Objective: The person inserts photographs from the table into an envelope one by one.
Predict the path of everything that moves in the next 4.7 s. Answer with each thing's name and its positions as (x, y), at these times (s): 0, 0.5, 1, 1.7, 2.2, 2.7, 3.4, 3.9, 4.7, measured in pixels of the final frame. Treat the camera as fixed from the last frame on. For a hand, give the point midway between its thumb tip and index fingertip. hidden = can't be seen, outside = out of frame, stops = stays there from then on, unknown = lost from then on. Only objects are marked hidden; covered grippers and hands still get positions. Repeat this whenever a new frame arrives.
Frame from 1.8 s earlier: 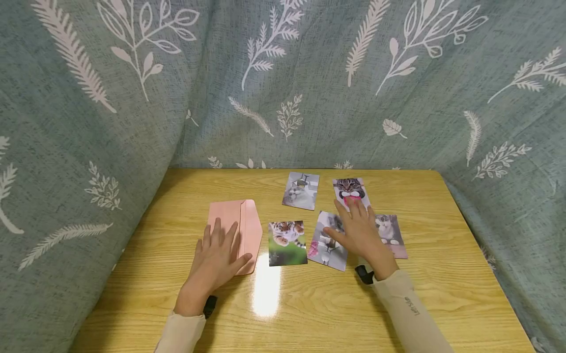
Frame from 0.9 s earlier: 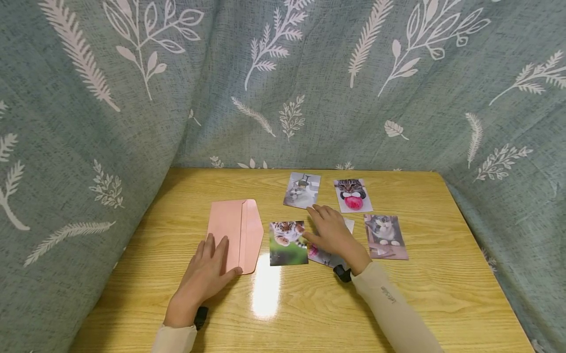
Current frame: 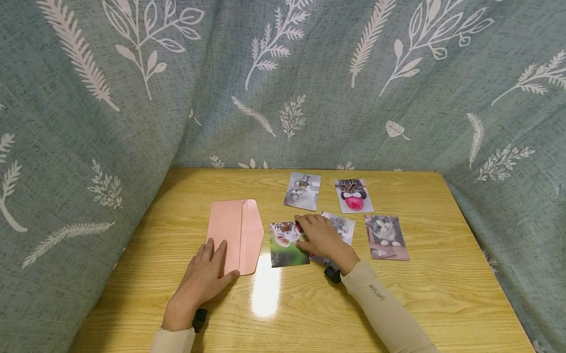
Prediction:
tiger cub photo with green background: (289, 244) (288, 244) (286, 244) (281, 236) (268, 233) (259, 236) (252, 236) stops
right hand: (287, 228) (289, 226) (289, 226) (285, 214) (270, 212) (259, 215) (249, 215) stops

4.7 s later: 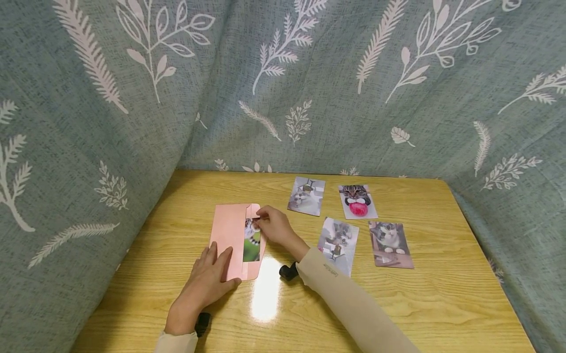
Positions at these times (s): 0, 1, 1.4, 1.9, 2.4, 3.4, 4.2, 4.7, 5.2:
right hand: (250, 217) (250, 235) (245, 235) (239, 235) (237, 237) (272, 221) (308, 190) (311, 184) (310, 186)

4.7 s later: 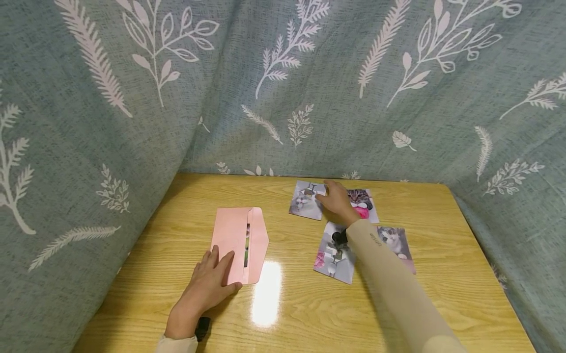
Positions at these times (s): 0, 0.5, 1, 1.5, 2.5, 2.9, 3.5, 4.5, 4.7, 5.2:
gray and white cat photo: (308, 200) (307, 200) (308, 199) (307, 199) (296, 212) (283, 221) (269, 231) (260, 242) stops
right hand: (312, 187) (312, 189) (317, 188) (318, 185) (307, 195) (293, 202) (278, 210) (266, 218) (264, 217) (258, 218)

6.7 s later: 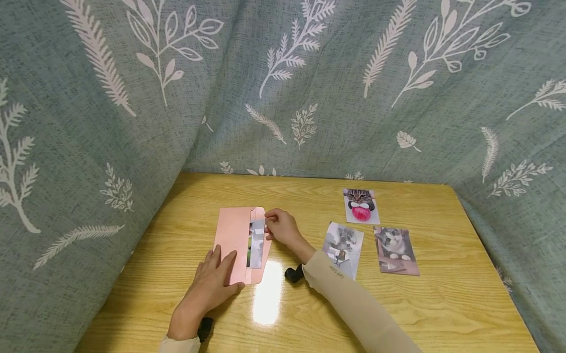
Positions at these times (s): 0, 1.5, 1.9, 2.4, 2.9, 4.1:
right hand: (258, 218) (256, 234) (253, 234) (249, 235) stops

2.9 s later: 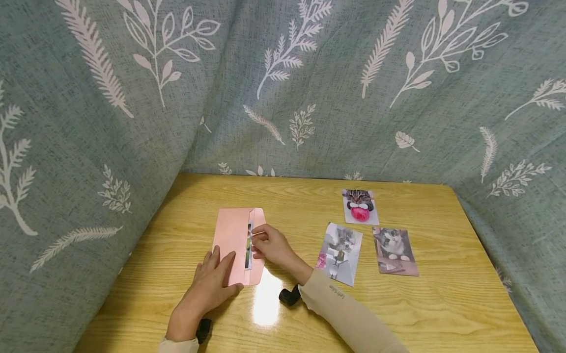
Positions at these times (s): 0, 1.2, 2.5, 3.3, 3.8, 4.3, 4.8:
right hand: (245, 236) (243, 237) (285, 229) (335, 228) (350, 231) (348, 236) (351, 237)

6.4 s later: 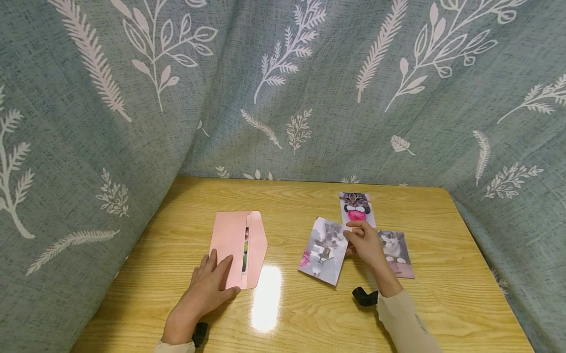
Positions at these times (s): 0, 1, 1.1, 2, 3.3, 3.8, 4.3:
gray cat photo with pink flowers: (325, 251) (288, 238) (284, 236) (265, 242) (253, 252) stops
right hand: (337, 228) (300, 215) (297, 214) (277, 218) (260, 225) (254, 226) (251, 225)

